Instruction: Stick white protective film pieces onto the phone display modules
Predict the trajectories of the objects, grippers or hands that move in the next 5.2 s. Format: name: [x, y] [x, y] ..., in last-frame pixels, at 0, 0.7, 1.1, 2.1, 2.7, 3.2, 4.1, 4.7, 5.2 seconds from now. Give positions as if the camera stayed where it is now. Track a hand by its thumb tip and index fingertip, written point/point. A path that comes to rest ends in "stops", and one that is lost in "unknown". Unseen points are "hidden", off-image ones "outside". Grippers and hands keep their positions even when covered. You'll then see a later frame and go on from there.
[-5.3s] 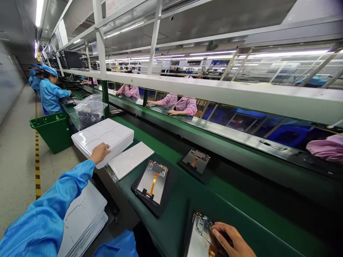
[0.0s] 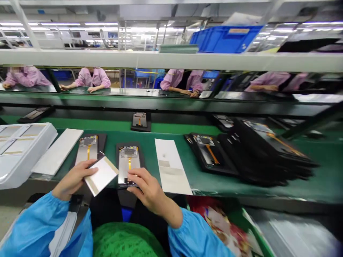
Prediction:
white square piece with adhesive edges: hidden [151, 172] [151, 175] [160, 191] [152, 190] [113, 169] [128, 169] stops
tan adhesive backing strip: hidden [161, 167] [175, 159] hidden hidden hidden hidden hidden hidden
tan adhesive backing strip: hidden [145, 176] [143, 177] [164, 172] hidden hidden hidden hidden hidden
right hand: [131, 188]/[127, 178] [169, 182]/[167, 186] [177, 168]/[174, 169] [182, 179]/[179, 181] [161, 205]/[155, 194] [132, 169]/[131, 169] [138, 155]/[136, 153] [140, 178]/[137, 171] [142, 178]/[137, 175]

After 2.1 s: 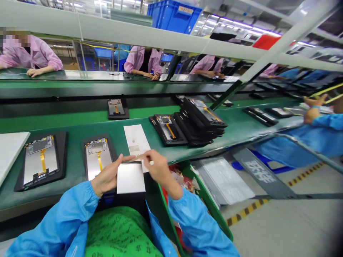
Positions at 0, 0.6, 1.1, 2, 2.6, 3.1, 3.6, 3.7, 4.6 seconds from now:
white square piece with adhesive edges: [131, 177] [122, 180] [79, 171] [98, 165] [100, 163] stops
left hand: [124, 155]/[134, 158] [119, 169]/[122, 162] [71, 175]/[70, 171] [91, 165]/[88, 160] [94, 164]/[91, 158] [92, 167]/[92, 161] [93, 167]/[93, 164] stops
right hand: [148, 160]/[147, 162] [132, 190]/[125, 183] [102, 164]/[100, 164] [107, 146]/[104, 145] [112, 169]/[108, 163] [113, 169]/[108, 167] stops

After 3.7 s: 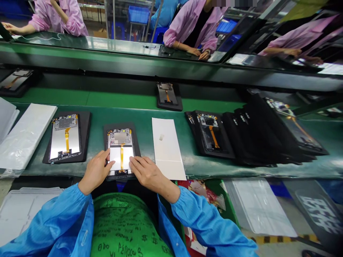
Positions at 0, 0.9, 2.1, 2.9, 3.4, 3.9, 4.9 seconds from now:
display module with orange ribbon on black pad: [121, 151] [121, 151] [121, 151] [122, 102] [126, 82] [124, 87] [124, 87]
display module with orange ribbon on black pad: [168, 95] [168, 95] [168, 95] [168, 95] [162, 99] [157, 103] [122, 152]
white square piece with adhesive edges: [121, 158] [121, 158] [121, 158] [123, 106] [127, 86] [125, 89] [125, 89]
left hand: [112, 160]/[113, 155] [113, 160]/[112, 155] [112, 160]/[107, 148] [113, 109]/[107, 104] [127, 87]/[121, 83] unknown
right hand: [135, 169]/[129, 165] [135, 169]/[129, 165] [135, 169]/[129, 164] [162, 115]/[164, 108] unknown

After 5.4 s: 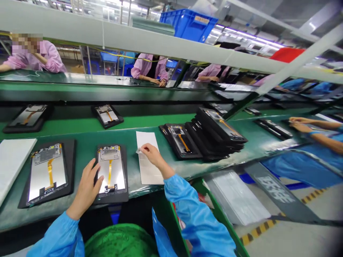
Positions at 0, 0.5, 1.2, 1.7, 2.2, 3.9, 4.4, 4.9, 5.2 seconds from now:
white square piece with adhesive edges: hidden hidden hidden hidden hidden hidden outside [5, 189] [111, 190]
small gray tape piece: [139, 151] [105, 155] [105, 156] [105, 156] [105, 157] hidden hidden hidden hidden
tan adhesive backing strip: hidden hidden hidden hidden hidden hidden hidden [22, 167] [124, 179]
tan adhesive backing strip: hidden hidden hidden hidden hidden hidden hidden outside [98, 198]
left hand: [102, 176]/[101, 164] [100, 173]/[106, 166] [101, 172]/[107, 163] [103, 171]/[108, 162] [105, 169]/[108, 160] outside outside outside [110, 181]/[110, 172]
right hand: [141, 149]/[141, 150] [109, 158]/[110, 160] [108, 157]/[109, 159] stops

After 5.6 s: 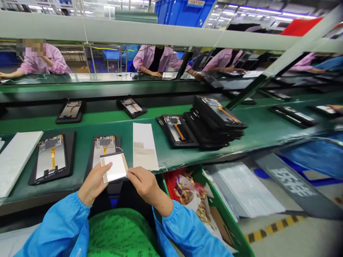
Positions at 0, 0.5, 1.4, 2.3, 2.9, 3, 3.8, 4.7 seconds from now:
white square piece with adhesive edges: [114, 168] [120, 178] [132, 175] [100, 179] [86, 168] [94, 163] [105, 158] [105, 159]
tan adhesive backing strip: [125, 163] [145, 162] hidden hidden hidden hidden hidden hidden
tan adhesive backing strip: [104, 171] [108, 179] [125, 177] hidden hidden hidden hidden hidden
left hand: [114, 164]/[115, 156] [120, 173]/[123, 164] [123, 164]/[132, 160] [90, 177]/[92, 170] [78, 165]/[78, 159] [86, 160]/[86, 155] [100, 158]/[97, 153] [97, 160]/[99, 155]
right hand: [132, 177]/[127, 174] [154, 162]/[152, 162] [126, 185]/[125, 189] [108, 176]/[103, 170] [107, 151]/[107, 153] [110, 147]/[109, 149] [116, 165]/[111, 161] [117, 166]/[110, 161]

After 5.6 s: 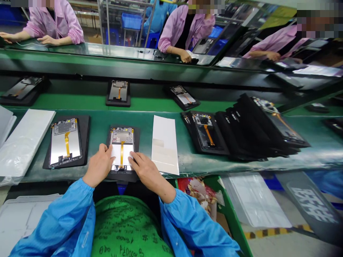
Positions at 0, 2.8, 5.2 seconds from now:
left hand: [113, 156]/[113, 147] outside/[247, 251] [140, 169]/[140, 165]
right hand: [135, 164]/[128, 159] outside outside

